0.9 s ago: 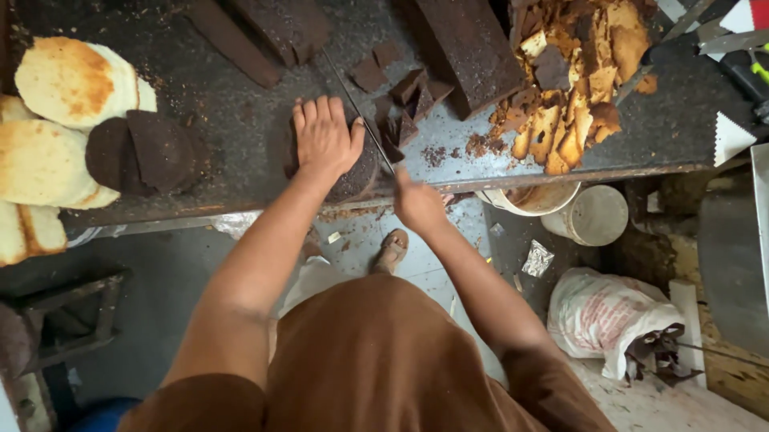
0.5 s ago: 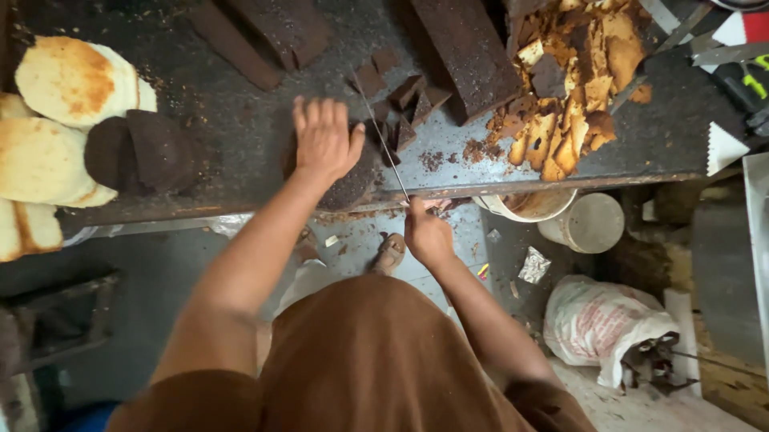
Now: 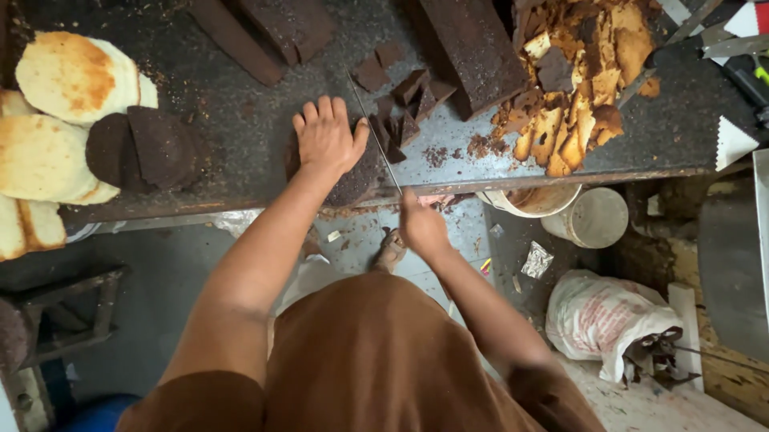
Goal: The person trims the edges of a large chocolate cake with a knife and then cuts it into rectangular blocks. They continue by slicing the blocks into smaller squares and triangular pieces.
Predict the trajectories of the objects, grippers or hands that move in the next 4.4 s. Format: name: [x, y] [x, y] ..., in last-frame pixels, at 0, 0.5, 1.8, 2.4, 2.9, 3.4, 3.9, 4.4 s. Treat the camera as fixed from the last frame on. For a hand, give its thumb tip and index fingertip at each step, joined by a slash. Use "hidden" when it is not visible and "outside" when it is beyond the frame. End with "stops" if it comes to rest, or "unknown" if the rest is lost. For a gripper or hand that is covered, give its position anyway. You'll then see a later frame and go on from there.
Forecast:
long knife: [379, 142] [383, 166] [377, 132] [391, 166] [391, 165] [393, 160] [384, 157] [400, 180]
left hand: [364, 122]/[339, 112] [360, 133]/[337, 115] [369, 130]/[349, 120] [371, 141]/[352, 124] [372, 136]/[351, 120] [389, 197]/[362, 142] [375, 199]/[370, 146] [354, 224]/[364, 149]
right hand: [403, 209]/[408, 196] [411, 232]/[414, 218] [404, 198]/[406, 192] [420, 237]/[422, 224] [421, 232]/[425, 215] [420, 217]/[425, 210] [410, 221]/[413, 209] [417, 241]/[424, 233]

